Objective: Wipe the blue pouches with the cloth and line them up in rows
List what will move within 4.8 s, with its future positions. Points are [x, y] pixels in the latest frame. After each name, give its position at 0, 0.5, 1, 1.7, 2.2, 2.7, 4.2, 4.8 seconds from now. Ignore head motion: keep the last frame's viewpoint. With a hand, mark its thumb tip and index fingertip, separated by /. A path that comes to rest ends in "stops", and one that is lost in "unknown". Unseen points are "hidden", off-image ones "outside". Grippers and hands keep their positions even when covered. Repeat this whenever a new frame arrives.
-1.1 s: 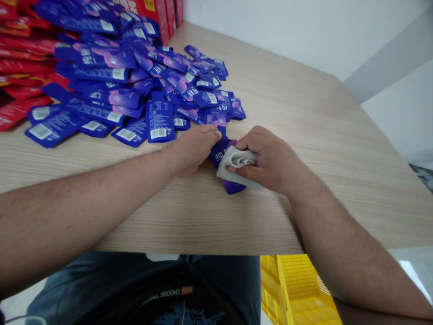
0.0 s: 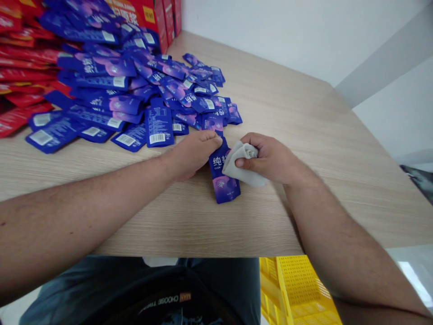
white cloth: [242, 163] [232, 158] [235, 157] [243, 149] [235, 159] [230, 187] [243, 169] [227, 184]
blue pouch: [223, 175] [224, 183] [228, 183] [230, 180] [227, 179] hidden [223, 158] [223, 154]
left hand: [223, 142]/[217, 149] [226, 147]/[220, 153] [226, 148]/[221, 153] [225, 163]/[230, 160] [225, 151]/[225, 149] unknown
right hand: [233, 168]/[236, 157] [225, 157]/[233, 151] [225, 157]/[231, 151] [234, 142]/[241, 140] [228, 155]/[236, 150] [229, 188]/[224, 179] [228, 160]/[233, 156] [223, 186]/[224, 175]

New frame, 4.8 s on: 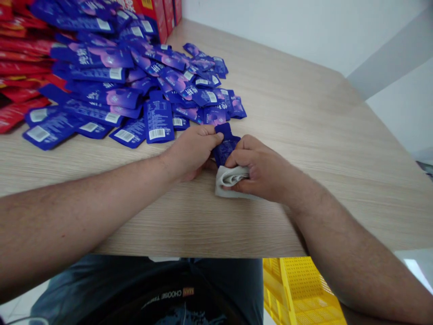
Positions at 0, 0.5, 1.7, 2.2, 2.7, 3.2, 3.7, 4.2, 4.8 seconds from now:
white cloth: [231, 181] [250, 155] [276, 126] [268, 134] [243, 179] [183, 222] [20, 168] outside outside
blue pouch: [227, 150] [234, 167] [228, 156] [209, 138] stops
left hand: [226, 138]/[223, 142] [230, 141]/[230, 146] [219, 131]/[218, 139] [189, 109]/[184, 81] [216, 194]/[212, 159] [179, 227]/[180, 211] outside outside [71, 189]/[88, 175]
right hand: [226, 183]/[227, 171] [238, 153]/[244, 145] [265, 123]/[274, 119] [263, 126]/[271, 124] [247, 165]/[246, 157] [183, 228]/[192, 197] [227, 201]/[231, 181] [224, 206]/[229, 186] [221, 209]/[221, 191]

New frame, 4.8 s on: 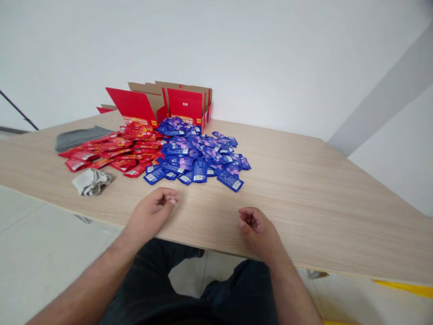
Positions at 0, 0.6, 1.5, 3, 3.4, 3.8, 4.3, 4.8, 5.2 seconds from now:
left hand: [175, 198]/[175, 195] [244, 194]/[248, 196] [241, 202]/[245, 205] [241, 202]/[244, 206] [240, 202]/[244, 206] [240, 202]/[244, 206] [241, 202]/[244, 207] [238, 196]/[240, 201] [232, 191]/[234, 181]
right hand: [239, 221]/[239, 213] [253, 179]/[250, 176] [246, 186]/[241, 181] [245, 186]/[239, 182] [245, 187]/[240, 182] [245, 187]/[240, 182] [245, 186]/[240, 182] [246, 185]/[240, 179] [239, 184]/[234, 175]

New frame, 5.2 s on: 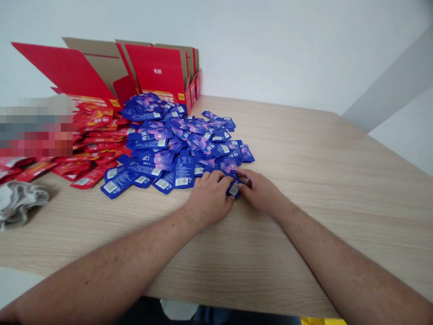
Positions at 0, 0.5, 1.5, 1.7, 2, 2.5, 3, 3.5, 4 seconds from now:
blue pouch: [232, 187] [238, 199] [243, 216] [244, 217] [246, 201] [231, 183] [236, 200] [243, 211] [244, 216]
blue pouch: [228, 165] [228, 165] [251, 177] [260, 179] [281, 185] [261, 211] [260, 209] [262, 213] [263, 213]
left hand: [231, 195]/[232, 180] [244, 205]/[239, 194] [241, 223]/[248, 214] [245, 236]/[250, 215] [233, 216]/[250, 207] [229, 181]/[227, 182] [232, 184]/[230, 189] [241, 199]/[242, 185] [238, 235]/[252, 210]
right hand: [239, 185]/[233, 171] [239, 181]/[232, 173] [257, 175]/[256, 177] [269, 173]/[267, 173] [285, 178]/[284, 179] [260, 192]/[250, 194] [263, 187]/[257, 180] [266, 194]/[256, 185] [262, 201]/[255, 185]

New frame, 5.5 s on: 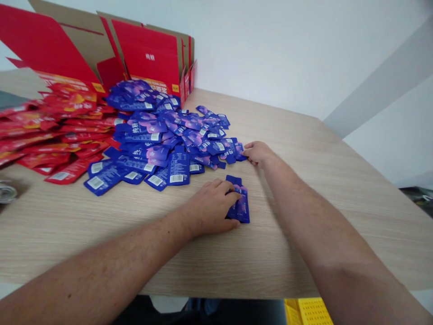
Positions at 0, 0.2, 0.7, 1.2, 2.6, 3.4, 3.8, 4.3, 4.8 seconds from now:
blue pouch: [239, 152] [247, 159] [257, 204] [253, 208] stops
blue pouch: hidden hidden [230, 152] [230, 152] [229, 151] [245, 163] [294, 191] [274, 207] [265, 205]
right hand: [239, 154]/[244, 149] [250, 162]/[252, 159] [266, 207]/[261, 190] [263, 190]/[262, 178] [235, 147]/[237, 144] [265, 152]/[262, 152] [313, 182]/[323, 185] [274, 191]/[275, 181] [260, 187]/[260, 182]

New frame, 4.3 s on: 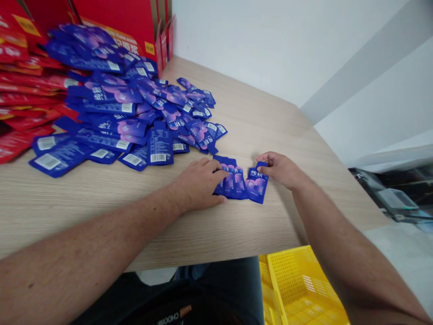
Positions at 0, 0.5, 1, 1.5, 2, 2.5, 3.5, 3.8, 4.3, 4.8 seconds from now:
blue pouch: [205, 136] [205, 136] [205, 136] [205, 136] [201, 141] [209, 133] [262, 183] [260, 186] [260, 195] [260, 195]
right hand: [256, 170]/[257, 162] [244, 167]/[243, 163] [240, 151]/[240, 146] [207, 152]/[216, 154] [201, 156]/[213, 155] [217, 134]/[221, 138] [255, 165]/[256, 167] [258, 162]/[256, 162] [213, 141]/[215, 137] [178, 136]/[190, 121]

